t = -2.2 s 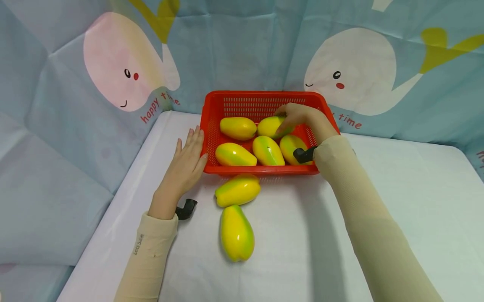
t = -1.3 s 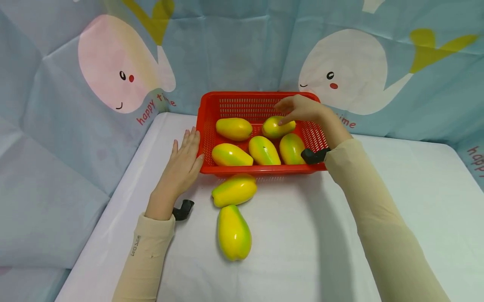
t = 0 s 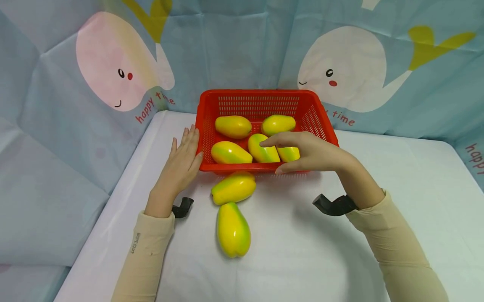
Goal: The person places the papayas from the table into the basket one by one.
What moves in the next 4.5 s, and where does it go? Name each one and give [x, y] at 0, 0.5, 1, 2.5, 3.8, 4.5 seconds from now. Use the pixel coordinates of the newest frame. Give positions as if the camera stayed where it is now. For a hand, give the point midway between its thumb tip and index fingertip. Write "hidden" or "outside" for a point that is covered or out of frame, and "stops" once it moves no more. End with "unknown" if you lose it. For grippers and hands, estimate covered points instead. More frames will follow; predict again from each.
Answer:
yellow-green papaya: [233, 230] [233, 230] [233, 230] [237, 224] [240, 222] [248, 211]
right hand: [265, 160] [259, 193] [252, 214] [234, 226] [238, 223] [247, 212]

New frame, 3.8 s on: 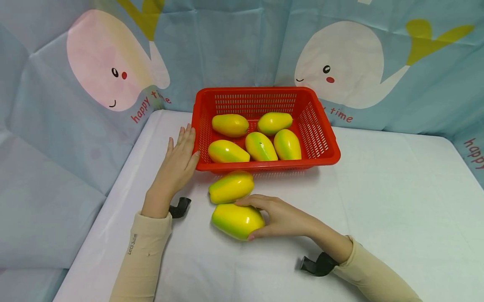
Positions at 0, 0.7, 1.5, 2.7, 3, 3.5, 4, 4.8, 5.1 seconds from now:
yellow-green papaya: [237, 221] [245, 210] [257, 192] [291, 145] [300, 135] [306, 134] [306, 136] [310, 140] [310, 140]
right hand: [236, 223] [245, 211] [261, 194] [296, 145] [304, 135] stops

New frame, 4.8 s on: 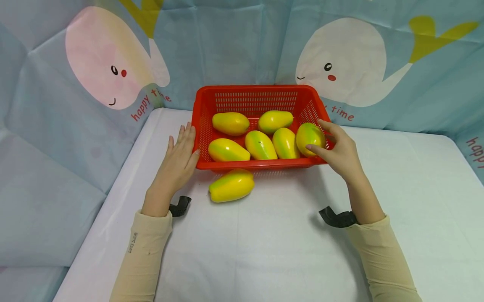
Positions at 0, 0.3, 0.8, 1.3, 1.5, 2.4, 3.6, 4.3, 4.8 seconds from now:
right hand: [310, 133] [308, 132] [295, 142] [281, 157] [277, 162] [255, 185] [242, 184] [232, 189] [232, 191]

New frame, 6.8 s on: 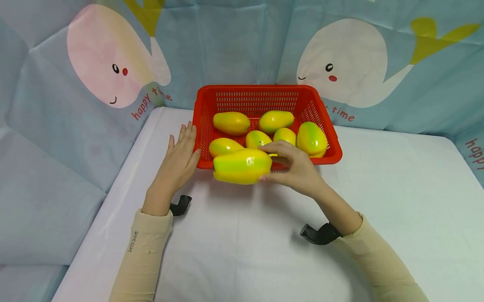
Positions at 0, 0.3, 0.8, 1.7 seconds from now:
yellow-green papaya: [242, 166] [244, 154] [242, 135] [235, 127]
right hand: [255, 165] [256, 154] [252, 134] [241, 125]

